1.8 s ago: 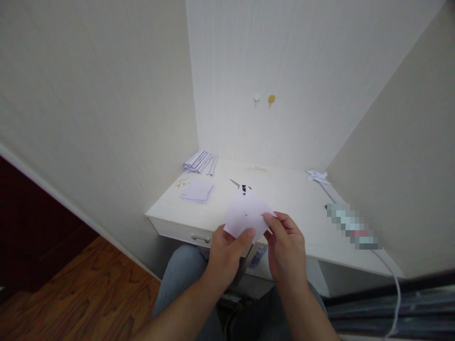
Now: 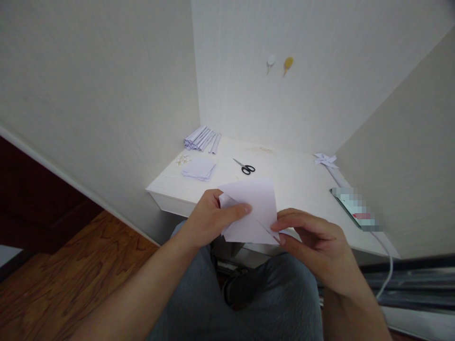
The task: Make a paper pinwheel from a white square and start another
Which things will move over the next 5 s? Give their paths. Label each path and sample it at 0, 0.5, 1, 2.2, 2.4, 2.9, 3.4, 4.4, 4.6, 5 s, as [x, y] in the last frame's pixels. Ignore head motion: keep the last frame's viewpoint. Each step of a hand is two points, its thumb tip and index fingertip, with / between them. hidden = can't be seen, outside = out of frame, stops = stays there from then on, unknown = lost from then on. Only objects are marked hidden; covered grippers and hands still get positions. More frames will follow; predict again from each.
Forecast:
white paper square with diagonal cuts: [251, 210] [253, 212] [253, 208] [250, 203] [250, 201] [249, 207] [246, 207] [250, 207] stops
left hand: [254, 207]/[251, 204] [256, 209]/[252, 205] [256, 206]/[253, 206] [252, 202]/[248, 199] [250, 200]/[249, 200] [250, 207]/[245, 208] [244, 199]/[238, 186] [253, 208]/[249, 202] stops
right hand: [275, 236]/[271, 231] [274, 228]/[276, 224] [274, 222]/[278, 219] [265, 222]/[277, 225] [262, 220]/[273, 224] [282, 215]/[288, 214] [276, 227]/[268, 225] [272, 224]/[269, 225] [274, 227]/[271, 225] [275, 228]/[269, 230]

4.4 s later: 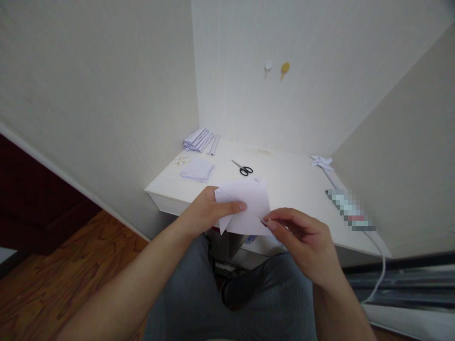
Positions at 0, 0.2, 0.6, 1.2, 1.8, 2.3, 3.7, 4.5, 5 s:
white paper square with diagonal cuts: [246, 207] [246, 205] [246, 206] [245, 203] [243, 199] [230, 200] [189, 196] [249, 82] [254, 70]
black-handled scissors: [242, 169] [242, 169] [242, 169] [242, 169] [242, 169] [242, 169] [263, 188] [266, 146] [276, 123]
left hand: [248, 206]/[246, 202] [247, 204]/[246, 199] [248, 205]/[245, 200] [249, 203]/[247, 199] [246, 199]/[244, 199] [232, 197]/[230, 200] [189, 197]/[192, 180] [251, 71]/[245, 71] [258, 62]/[253, 55]
right hand: [267, 222]/[264, 223] [268, 225]/[265, 223] [269, 226]/[264, 227] [268, 217]/[268, 214] [263, 208]/[267, 204] [243, 205]/[248, 204] [264, 191]/[266, 186] [264, 151]/[262, 162] [262, 136]/[266, 136]

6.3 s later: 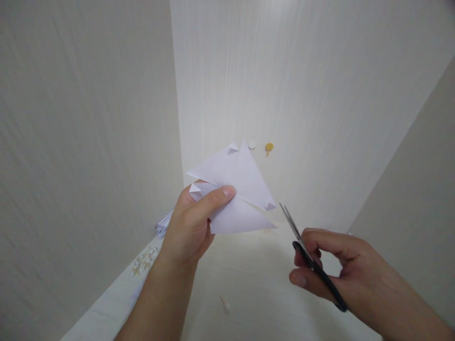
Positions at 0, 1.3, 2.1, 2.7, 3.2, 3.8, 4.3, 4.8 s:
white paper square with diagonal cuts: [234, 190] [236, 195] [236, 192] [235, 191] [232, 190] [271, 252] [274, 207] [263, 207]
black-handled scissors: [302, 247] [303, 248] [303, 249] [304, 249] [302, 246] [341, 224] [369, 213] [345, 217]
left hand: [235, 186]/[233, 184] [240, 190]/[239, 183] [241, 187]/[240, 179] [240, 187]/[236, 177] [237, 186]/[231, 179] [269, 251]/[274, 260] [262, 216]/[256, 194] [266, 207]/[261, 208]
right hand: [282, 271]/[311, 279] [285, 268]/[319, 278] [284, 268]/[324, 282] [285, 269]/[329, 281] [289, 266]/[322, 276] [298, 243]/[303, 236] [316, 218]/[325, 230] [296, 222]/[304, 230]

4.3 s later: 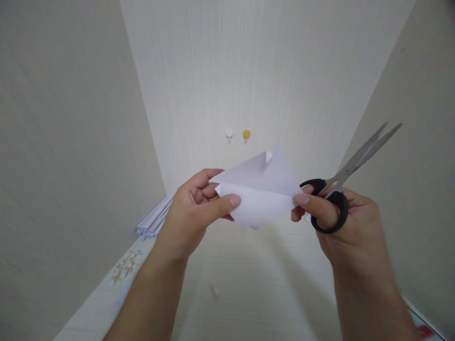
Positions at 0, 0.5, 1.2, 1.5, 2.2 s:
white paper square with diagonal cuts: [255, 189] [244, 192] [213, 176] stops
black-handled scissors: [335, 185] [316, 190] [283, 225] stops
left hand: [243, 200]/[236, 180] [247, 191]/[242, 193] [214, 172]/[209, 154] stops
right hand: [293, 195]/[301, 205] [275, 201]/[283, 207] [272, 251]/[292, 257] [270, 246]/[297, 255] [269, 244]/[301, 255]

